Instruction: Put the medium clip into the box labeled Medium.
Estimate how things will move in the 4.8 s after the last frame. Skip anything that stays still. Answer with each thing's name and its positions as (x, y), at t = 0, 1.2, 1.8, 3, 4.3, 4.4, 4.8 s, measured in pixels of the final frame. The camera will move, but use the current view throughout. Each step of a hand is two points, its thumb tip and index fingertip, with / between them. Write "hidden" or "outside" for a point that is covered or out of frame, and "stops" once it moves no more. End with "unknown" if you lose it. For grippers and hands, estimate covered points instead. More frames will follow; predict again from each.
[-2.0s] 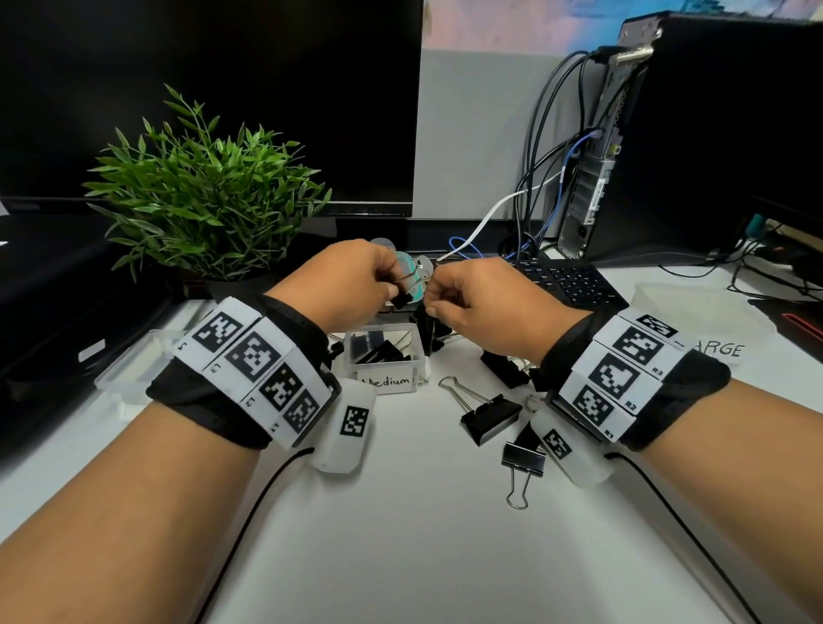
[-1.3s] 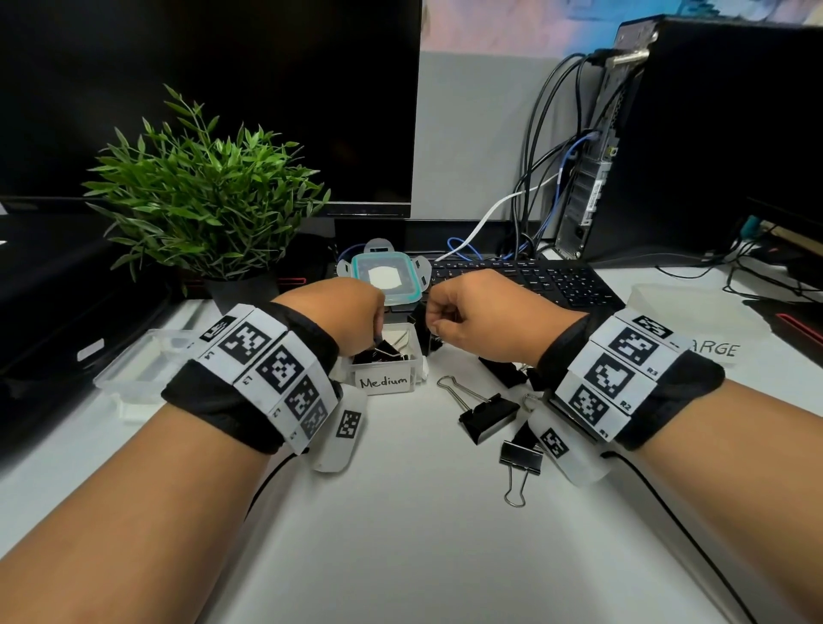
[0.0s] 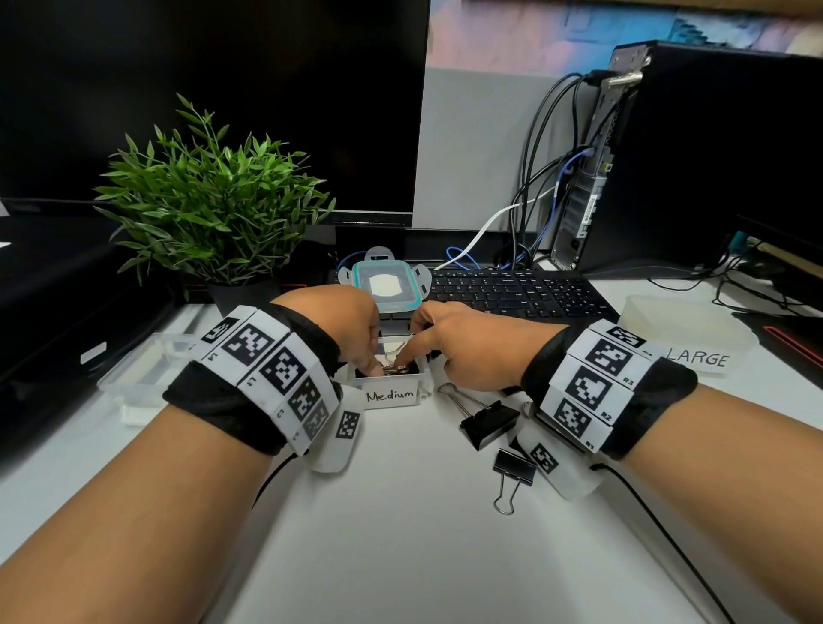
clear plastic box labeled Medium: (390, 380) (390, 380) (390, 380) (411, 378) (424, 373) stops
medium black binder clip: (514, 467) (512, 466) (505, 448) (422, 362) stops
medium black binder clip: (519, 445) hidden hidden hidden (505, 435) (513, 438) (519, 431)
left hand: (385, 371)/(370, 352) (400, 387)/(392, 332) (373, 388)/(392, 329) (400, 389)/(403, 329) stops
right hand: (456, 355)/(388, 359) (493, 483)/(481, 440) (504, 464)/(487, 446) (403, 344)/(419, 340) (505, 442)/(507, 421) (510, 457)/(503, 425) (515, 453)/(507, 432)

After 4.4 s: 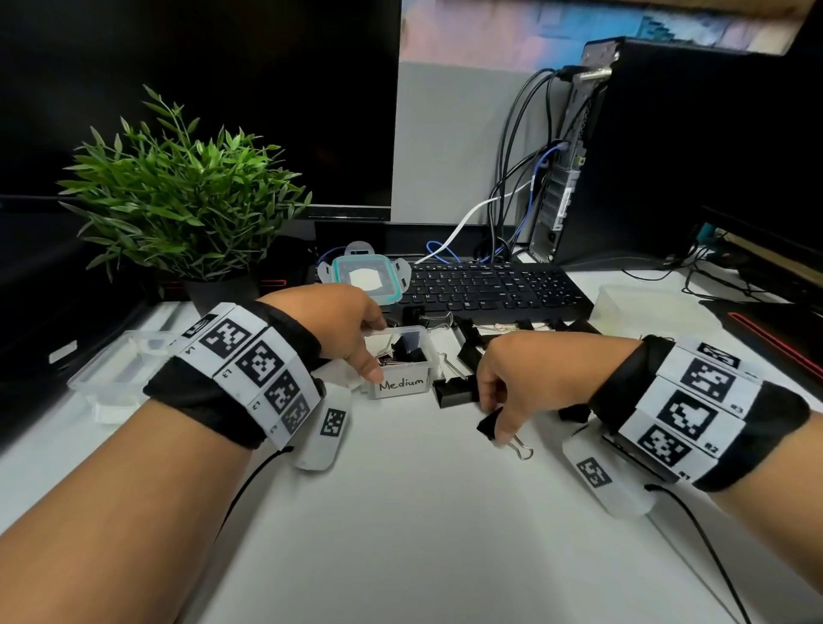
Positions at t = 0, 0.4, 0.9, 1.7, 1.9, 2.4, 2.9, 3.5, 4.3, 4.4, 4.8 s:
clear plastic box labeled Medium: (400, 363) (400, 363) (392, 368) (401, 379) (403, 378) (403, 375) (402, 375) (406, 379) (382, 379) (380, 380) (379, 388)
clear plastic box with bold MEDIUM label: (122, 373) (122, 373) (122, 373) (122, 373) (122, 373) (122, 373) (122, 373) (144, 368) (169, 363) stops
medium black binder clip: (490, 425) (493, 417) (477, 387) (385, 349) (387, 352) (399, 357) (413, 361) (428, 390) (415, 407) stops
left hand: (381, 377)/(384, 321) (381, 379)/(383, 323) (361, 367)/(399, 319) (380, 371)/(391, 341) (380, 371)/(398, 332) (381, 369)/(395, 322) (362, 368)/(375, 322) (274, 337)/(287, 301) (191, 383)/(154, 316) (184, 387)/(144, 337) (163, 405)/(134, 395)
right hand: (487, 442)/(481, 412) (492, 439)/(484, 419) (482, 388)/(476, 384) (395, 348)/(386, 340) (400, 346)/(394, 343) (401, 361)/(408, 356) (412, 361)/(414, 370) (413, 367)/(397, 363) (388, 397)/(395, 337) (387, 394)/(396, 347) (407, 385)/(411, 388)

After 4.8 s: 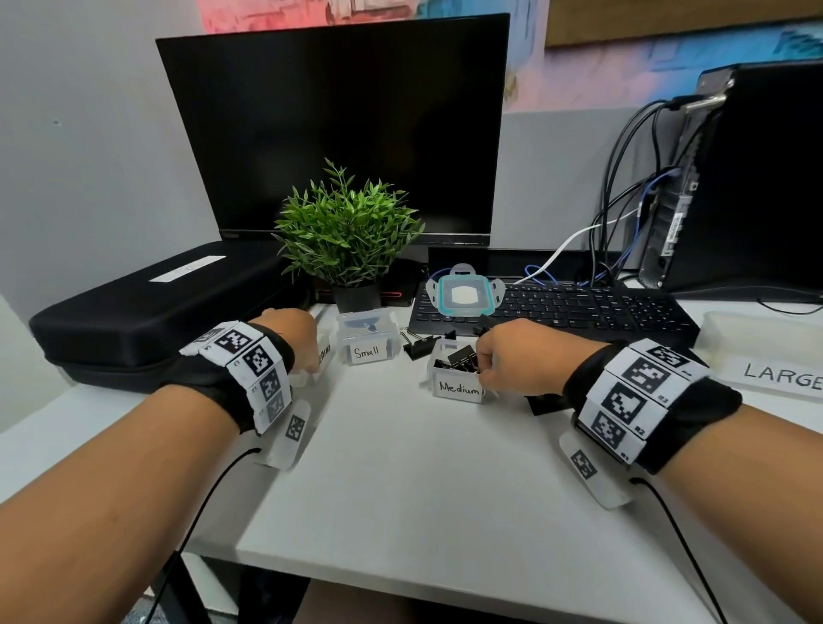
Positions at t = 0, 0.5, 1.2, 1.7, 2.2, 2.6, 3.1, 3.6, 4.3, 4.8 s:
clear plastic box labeled Medium: (459, 373) (451, 373) (454, 378) (414, 379) (379, 378) hidden hidden hidden hidden hidden
clear plastic box with bold MEDIUM label: (316, 338) (392, 305) (467, 335) (510, 347) (477, 384) (496, 385) stops
medium black binder clip: (452, 339) (452, 339) (452, 339) (452, 339) (452, 339) (459, 331) (469, 321) (480, 311) (492, 342) (494, 359)
left hand: (313, 367)/(297, 358) (384, 314)/(382, 312) (465, 378)/(460, 294) (420, 382)/(412, 341) (400, 369)/(392, 332) (456, 337)/(471, 330) (447, 363)/(465, 345) (480, 322)/(495, 308) (481, 345)/(514, 338) (493, 373)/(501, 361)
right hand: (482, 373)/(485, 377) (459, 352)/(455, 319) (477, 353)/(493, 344) (518, 366)/(539, 352) (491, 404)/(495, 375) (541, 408)/(516, 358) (595, 364)/(588, 349) (582, 363)/(592, 362) (581, 350)/(575, 354) (559, 351)/(544, 353)

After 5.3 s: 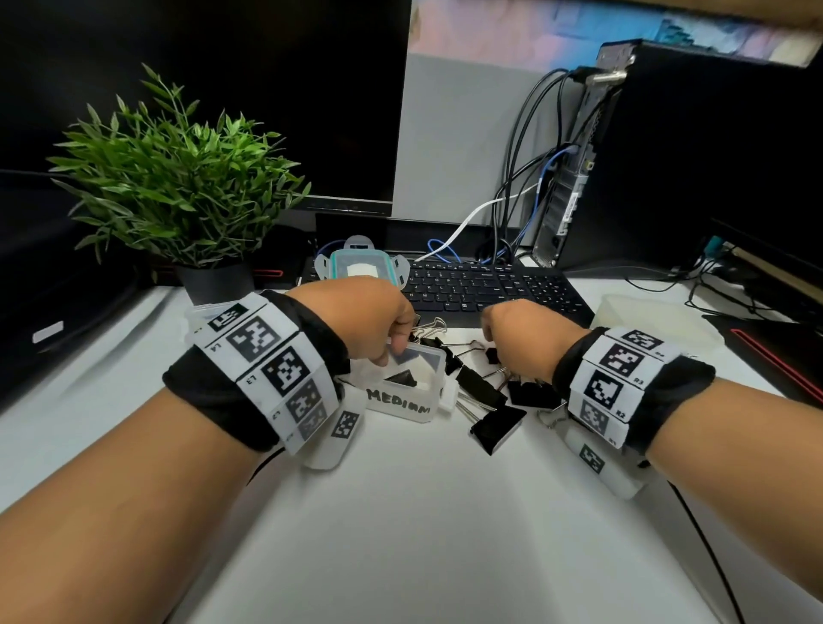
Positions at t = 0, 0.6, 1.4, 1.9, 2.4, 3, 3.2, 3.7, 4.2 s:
medium black binder clip: (401, 378) (393, 382) (382, 385) stops
medium black binder clip: (492, 355) (489, 351) (485, 354) (473, 305) (430, 339) (437, 357) (439, 360) (427, 369) (428, 374)
left hand: (381, 352)/(397, 350) (384, 365)/(412, 373) (389, 360)/(392, 362) (392, 360)/(387, 356) (393, 354)/(392, 356) (396, 353)/(395, 354) (396, 355)/(397, 358) (391, 348)/(405, 362) (392, 354)/(402, 365)
right hand: (510, 341)/(492, 339) (482, 353)/(488, 348) (477, 357)/(488, 351) (463, 304)/(460, 294) (424, 346)/(417, 338) (418, 369)/(431, 371) (415, 376)/(438, 376) (423, 364)/(430, 366) (417, 365)/(434, 363)

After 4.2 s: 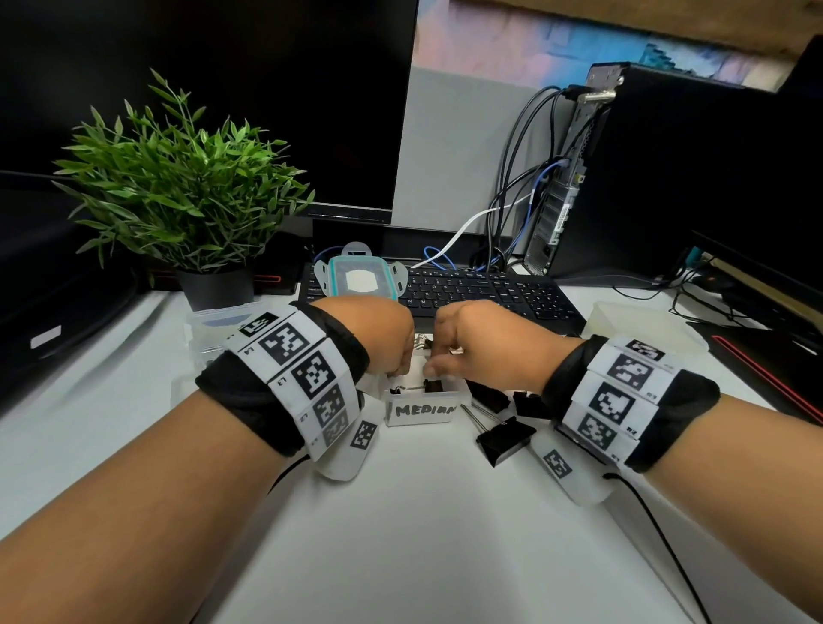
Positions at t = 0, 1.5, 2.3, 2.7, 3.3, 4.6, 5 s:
medium black binder clip: hidden (538, 378) (495, 318) (465, 326) (419, 363) (397, 378) (397, 381)
medium black binder clip: hidden hidden hidden hidden hidden (577, 351) (457, 332)
left hand: (397, 359)/(406, 370) (437, 388)/(447, 352) (438, 336)/(453, 317) (471, 338)/(471, 327) (426, 338)/(430, 342) (397, 354)/(413, 345) (388, 351)/(391, 333)
right hand: (421, 370)/(437, 368) (548, 386)/(533, 379) (501, 322)/(486, 303) (475, 337)/(466, 318) (549, 354)/(548, 352) (588, 341)/(571, 338) (451, 334)/(448, 329)

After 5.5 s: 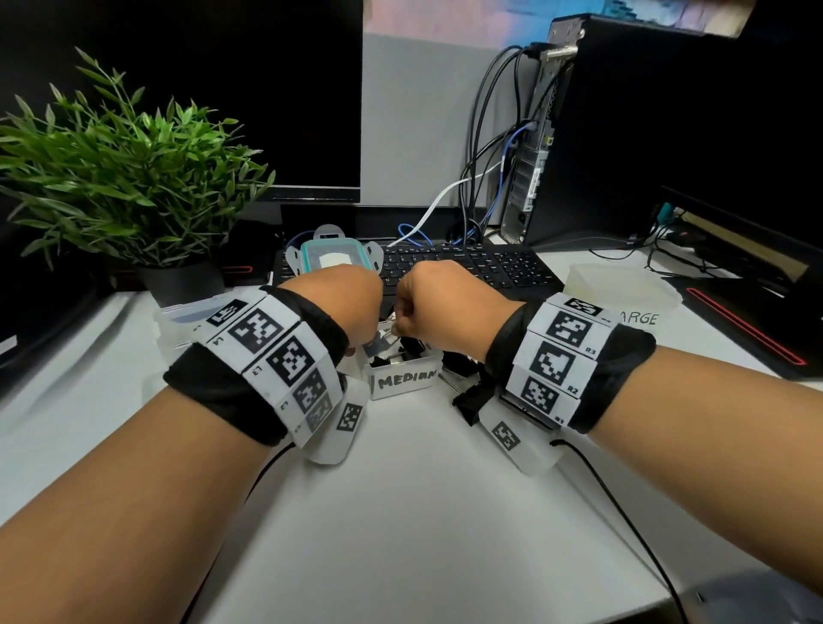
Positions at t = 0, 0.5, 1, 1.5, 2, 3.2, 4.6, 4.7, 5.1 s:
medium black binder clip: (554, 339) (554, 339) (554, 339) (539, 341) (533, 334) (439, 302) (383, 356) stops
left hand: (367, 332)/(367, 315) (371, 335)/(367, 315) (376, 328)/(398, 325) (374, 332)/(406, 326) (390, 338)/(405, 324) (431, 310)/(432, 295) (387, 326)/(393, 339) (379, 333)/(388, 352) (404, 337)/(401, 324)
right hand: (397, 317)/(402, 319) (429, 302)/(423, 309) (560, 345)/(556, 333) (534, 355)/(531, 337) (533, 343)/(531, 335) (442, 308)/(441, 295) (509, 322)/(506, 327) (525, 323)/(523, 328) (571, 348)/(583, 349)

